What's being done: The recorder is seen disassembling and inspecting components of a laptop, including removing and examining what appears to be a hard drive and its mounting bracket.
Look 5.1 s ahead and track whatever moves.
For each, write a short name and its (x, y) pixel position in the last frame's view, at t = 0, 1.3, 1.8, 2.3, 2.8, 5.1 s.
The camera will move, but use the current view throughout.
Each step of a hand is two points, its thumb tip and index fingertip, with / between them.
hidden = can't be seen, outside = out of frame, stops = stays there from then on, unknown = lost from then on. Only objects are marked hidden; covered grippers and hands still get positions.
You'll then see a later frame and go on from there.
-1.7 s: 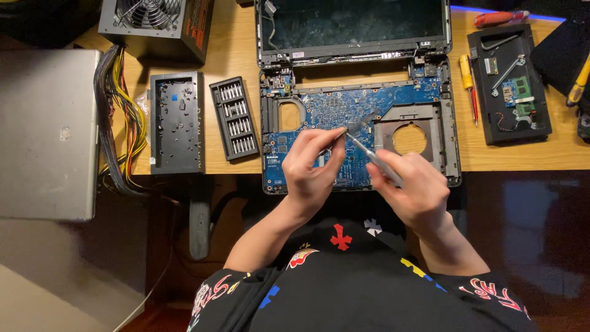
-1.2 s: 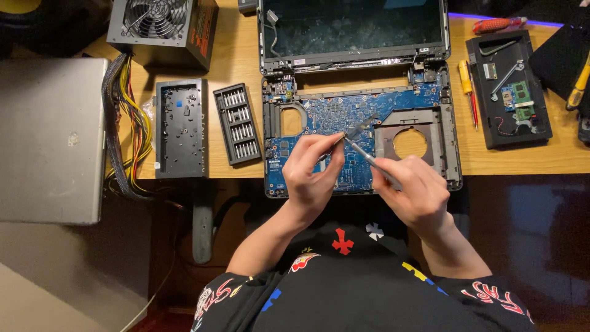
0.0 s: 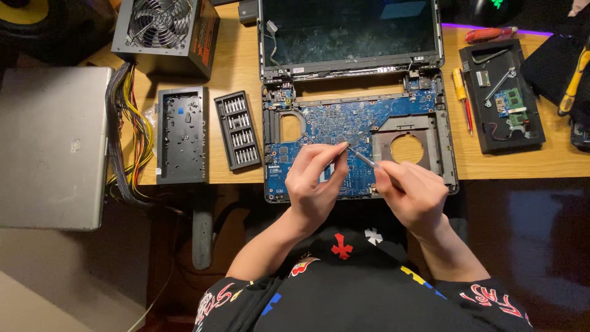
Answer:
silver precision screwdriver: (371, 163) (432, 144) (436, 132) (441, 138) (436, 142) hidden
metal bracket plate with small circuit board: (351, 140) (358, 131) (393, 137) (396, 140) (393, 144) (366, 144)
left hand: (346, 155)/(342, 143) (323, 130)/(326, 119) (347, 147)/(351, 128) (349, 147)/(359, 146) (347, 147)/(355, 150) unknown
right hand: (376, 171)/(382, 163) (410, 148)/(413, 131) (413, 142)/(421, 162) (419, 146)/(424, 170) (414, 149)/(422, 177) (455, 120)/(445, 125)

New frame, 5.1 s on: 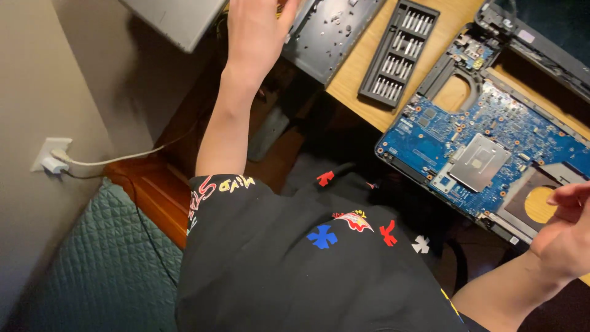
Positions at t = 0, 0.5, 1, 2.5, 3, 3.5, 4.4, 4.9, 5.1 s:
silver precision screwdriver: hidden hidden hidden hidden hidden hidden hidden (575, 186) (561, 189)
right hand: (588, 209)/(572, 205) (589, 217)/(568, 212) (588, 217)/(566, 215) (589, 218)/(568, 216) outside/(569, 215) outside/(567, 220) (582, 219)/(560, 218) (588, 210)/(577, 207) (581, 206)/(577, 203)

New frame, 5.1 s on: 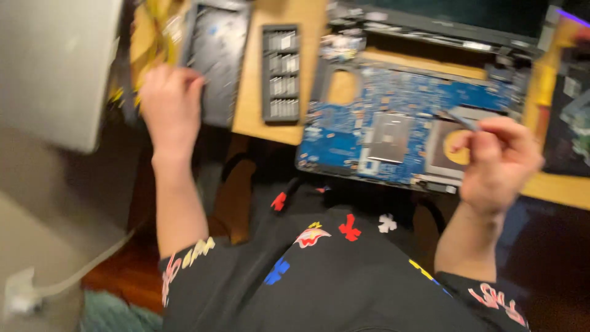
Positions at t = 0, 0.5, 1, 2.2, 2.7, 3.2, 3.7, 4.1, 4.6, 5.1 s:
silver precision screwdriver: (466, 124) (475, 137) (452, 154) (440, 155) (452, 159) (446, 160) (446, 159) (446, 160) (453, 165) (446, 164)
left hand: (202, 82)/(195, 82) (214, 70)/(208, 74) (364, 101)/(367, 119) (391, 130)/(393, 130) (401, 138)/(402, 135) (399, 133)/(401, 131) (399, 134)/(400, 132) (405, 139)/(404, 132) (410, 149)/(414, 138) (405, 152)/(410, 140)
right hand: (486, 132)/(483, 131) (484, 144)/(484, 135) (460, 157)/(461, 151) (440, 164)/(456, 157) (452, 163)/(463, 157) (455, 163)/(467, 159) (456, 159)/(468, 158) (452, 160)/(465, 159) (457, 165)/(471, 164) (454, 168)/(470, 164)

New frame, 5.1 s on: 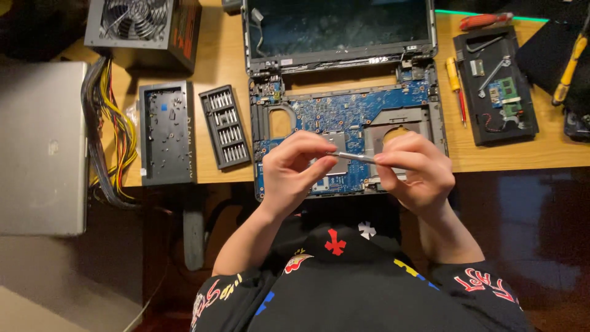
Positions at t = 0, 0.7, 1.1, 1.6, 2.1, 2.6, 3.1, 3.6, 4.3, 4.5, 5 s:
silver precision screwdriver: (367, 160) (371, 161) (396, 151) (405, 148) (407, 145) (410, 145) (378, 148) (355, 146) (354, 144) (354, 144) (360, 147)
metal bracket plate with small circuit board: (336, 148) (336, 148) (331, 154) (331, 154) (331, 156) (337, 163) (339, 126) (337, 120) (338, 121) (337, 119) (335, 110)
left hand: (332, 160)/(331, 149) (339, 162)/(341, 148) (329, 147)/(314, 118) (331, 162)/(317, 135) (321, 139)/(321, 120) (327, 144)/(321, 130) (309, 128)/(302, 123) (314, 136)/(308, 134) (315, 137)/(309, 138) (316, 138)/(309, 138) (323, 139)/(313, 145)
right hand: (377, 160)/(383, 154) (378, 163)/(385, 156) (401, 150)/(408, 147) (412, 144)/(421, 144) (411, 144)/(421, 142) (415, 145)/(425, 141) (387, 148)/(394, 144) (364, 151)/(364, 144) (363, 150)/(362, 143) (363, 151)/(360, 145) (360, 149)/(367, 143)

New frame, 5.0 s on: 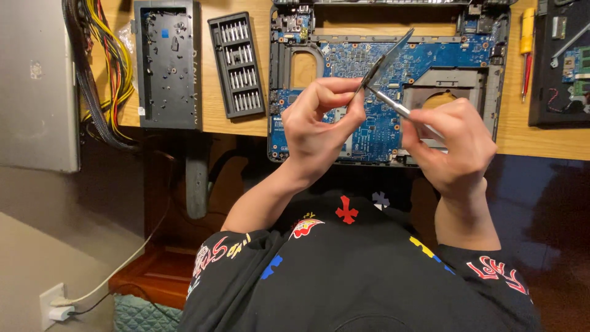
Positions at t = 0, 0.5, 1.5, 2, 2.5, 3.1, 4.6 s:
silver precision screwdriver: (406, 113) (403, 114) (401, 112) (402, 115) (403, 118) (406, 120) (415, 122)
metal bracket plate with small circuit board: (385, 60) (382, 58) (379, 57) (376, 57) (372, 61) (375, 60) (392, 59)
left hand: (360, 97)/(347, 103) (358, 99)/(343, 108) (358, 104)/(345, 111) (356, 106)/(346, 112) (352, 109)/(341, 112) (356, 113)/(345, 115) (367, 118)/(353, 118)

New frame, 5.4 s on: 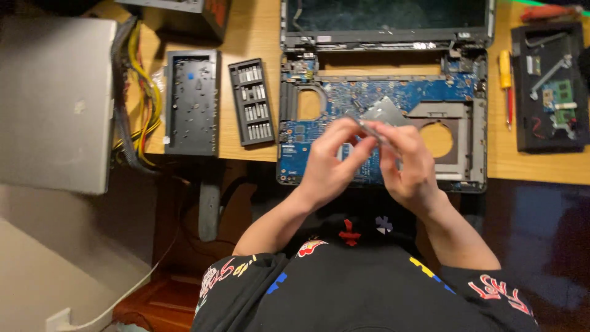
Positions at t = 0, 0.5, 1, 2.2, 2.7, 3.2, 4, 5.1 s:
silver precision screwdriver: (380, 138) (225, 81) (231, 88) (237, 97) stops
metal bracket plate with small circuit board: (383, 113) (383, 113) (383, 113) (358, 156) (357, 162) (359, 145) (356, 143) (349, 154)
yellow and black hand tool: outside outside outside outside hidden hidden (351, 142) (381, 150)
left hand: (369, 141)/(370, 124) (238, 96)/(229, 91) (241, 98)/(234, 103) (364, 162)/(368, 123) (357, 164)/(376, 131) (338, 135)/(370, 125) (341, 153)/(360, 127) (324, 148)/(344, 119)
right hand: (386, 142)/(386, 125) (390, 123)/(392, 107) (397, 124)/(394, 113) (469, 118)/(472, 102) unknown

